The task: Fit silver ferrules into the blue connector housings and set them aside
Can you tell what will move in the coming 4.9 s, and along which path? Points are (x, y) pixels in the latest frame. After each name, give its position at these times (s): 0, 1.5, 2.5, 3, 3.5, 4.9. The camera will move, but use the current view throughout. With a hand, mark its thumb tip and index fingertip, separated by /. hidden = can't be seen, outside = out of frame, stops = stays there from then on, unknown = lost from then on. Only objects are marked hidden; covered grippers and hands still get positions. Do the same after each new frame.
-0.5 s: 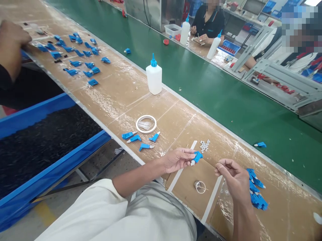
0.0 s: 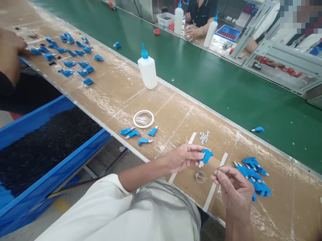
blue connector housing: (206, 156) (209, 162) (221, 107) (218, 94) stops
blue connector housing: (259, 129) (259, 129) (259, 129) (242, 113) (268, 151) (216, 160)
small silver ferrule: (217, 171) (208, 173) hidden hidden hidden hidden
left hand: (206, 156)/(210, 153) (210, 170)/(215, 161) (213, 112)/(215, 108) (229, 111)/(227, 107) (248, 147)/(248, 143) (212, 157)/(216, 155)
right hand: (219, 173)/(219, 170) (207, 175)/(210, 176) (241, 194)/(235, 189) unknown

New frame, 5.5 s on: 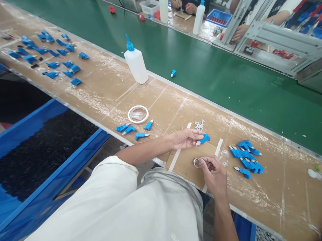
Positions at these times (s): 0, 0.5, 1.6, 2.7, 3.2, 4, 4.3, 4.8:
blue connector housing: (204, 139) (203, 136) (207, 141) (213, 153) (212, 153) (207, 152) (201, 142) (184, 129)
thin wooden applicator stick: (199, 162) (199, 161) (205, 162) (220, 161) (218, 161) (220, 165) (200, 162) (200, 160)
left hand: (204, 139)/(206, 137) (203, 136)/(204, 133) (205, 139)/(209, 140) (213, 152)/(214, 152) (214, 153)/(214, 153) (208, 150)/(212, 151) (199, 141)/(203, 140) (185, 130)/(187, 130)
right hand: (202, 159)/(200, 161) (200, 157)/(199, 157) (212, 160)/(209, 162) (226, 162)/(225, 164) (222, 162)/(221, 164) (224, 167)/(223, 167) (203, 163)/(203, 160) (206, 129)/(204, 130)

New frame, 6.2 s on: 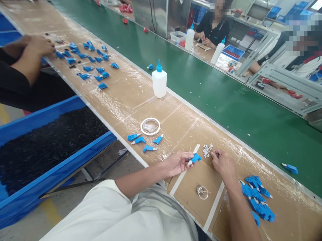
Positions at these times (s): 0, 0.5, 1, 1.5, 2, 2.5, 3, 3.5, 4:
blue connector housing: (195, 159) (198, 156) (207, 161) (217, 180) (217, 182) (215, 179) (216, 183) (215, 183) (216, 188)
small silver ferrule: (211, 153) (215, 162) (222, 175) (215, 191) (216, 187) (212, 185) (213, 189) (213, 190) hidden
left hand: (194, 157)/(194, 156) (198, 154)/(198, 154) (208, 158)/(209, 157) (216, 177)/(215, 170) (218, 183)/(217, 173) (215, 183)/(216, 172) (217, 186)/(218, 177) (215, 187)/(218, 177) (219, 191)/(221, 181)
right hand: (213, 153)/(211, 157) (221, 152)/(221, 157) (222, 182)/(222, 176) (217, 193)/(219, 192) (217, 191)/(216, 190) (212, 189)/(213, 189) (212, 191)/(215, 193) (214, 193)/(215, 191) (214, 195)/(217, 191)

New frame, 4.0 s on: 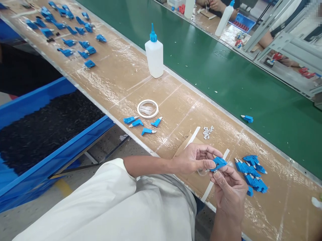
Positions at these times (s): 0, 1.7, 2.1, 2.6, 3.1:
blue connector housing: (219, 163) (169, 59) stops
blue connector housing: (248, 118) (274, 162) (258, 193) (247, 199) (215, 134)
left hand: (221, 168)/(223, 159) (260, 160)/(255, 154) (241, 184)/(240, 180) (240, 188)/(223, 178) (208, 132)/(212, 131)
right hand: (215, 172)/(217, 169) (249, 200)/(247, 189) (244, 188)/(238, 177) (233, 186)/(225, 175) (211, 170)/(210, 165)

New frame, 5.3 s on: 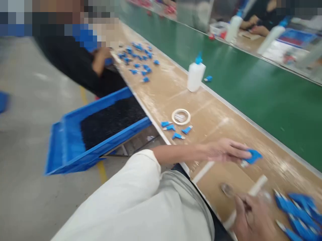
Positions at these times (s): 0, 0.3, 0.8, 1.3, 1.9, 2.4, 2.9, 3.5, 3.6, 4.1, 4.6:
blue connector housing: (253, 157) (244, 168) (246, 181) (255, 199) (255, 199) (254, 197) (240, 179) (226, 156) (225, 157) (226, 157) (227, 159)
thin wooden applicator stick: (232, 193) (241, 200) (251, 206) (275, 222) (272, 216) (270, 215) (243, 200) (237, 194) stops
small silver ferrule: hidden hidden hidden hidden hidden hidden hidden hidden hidden (240, 157) (251, 165)
left hand: (250, 161)/(253, 155) (244, 168)/(247, 166) (250, 182)/(248, 181) (260, 200)/(257, 199) (261, 202)/(258, 200) (259, 199)/(257, 200) (243, 179)/(244, 182) (226, 155)/(229, 156) stops
right hand: (236, 202)/(234, 202) (249, 205)/(245, 204) (263, 214)/(258, 213) (285, 233)/(285, 236) (278, 225)/(275, 226) (275, 223)/(276, 224) (249, 204)/(246, 203) (249, 168)/(243, 167) (246, 161)/(241, 162) (243, 160)/(239, 163) (251, 164)/(250, 169)

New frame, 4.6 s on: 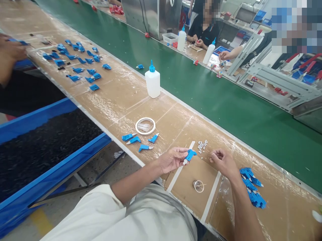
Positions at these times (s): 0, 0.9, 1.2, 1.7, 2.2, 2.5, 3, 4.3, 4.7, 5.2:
blue connector housing: (190, 155) (207, 169) (209, 173) (209, 172) (208, 171) (208, 171) (207, 173) (216, 182) (216, 179) (220, 143)
small silver ferrule: (211, 153) (211, 186) (209, 183) (208, 181) (208, 179) (206, 179) (204, 180) hidden hidden hidden
left hand: (189, 154)/(192, 154) (206, 170)/(211, 165) (208, 176)/(212, 166) (209, 178)/(212, 166) (209, 177)/(213, 165) (209, 177)/(212, 165) (208, 178)/(211, 167) (215, 187)/(222, 177) (217, 184)/(223, 175) (218, 145)/(219, 142)
right hand: (211, 153)/(211, 157) (213, 187)/(213, 186) (210, 186)/(211, 187) (208, 186)/(209, 186) (207, 184)/(209, 184) (206, 183)/(207, 184) (204, 184)/(205, 185) (211, 190)/(214, 187) (211, 185)/(214, 182) (234, 220)/(233, 220)

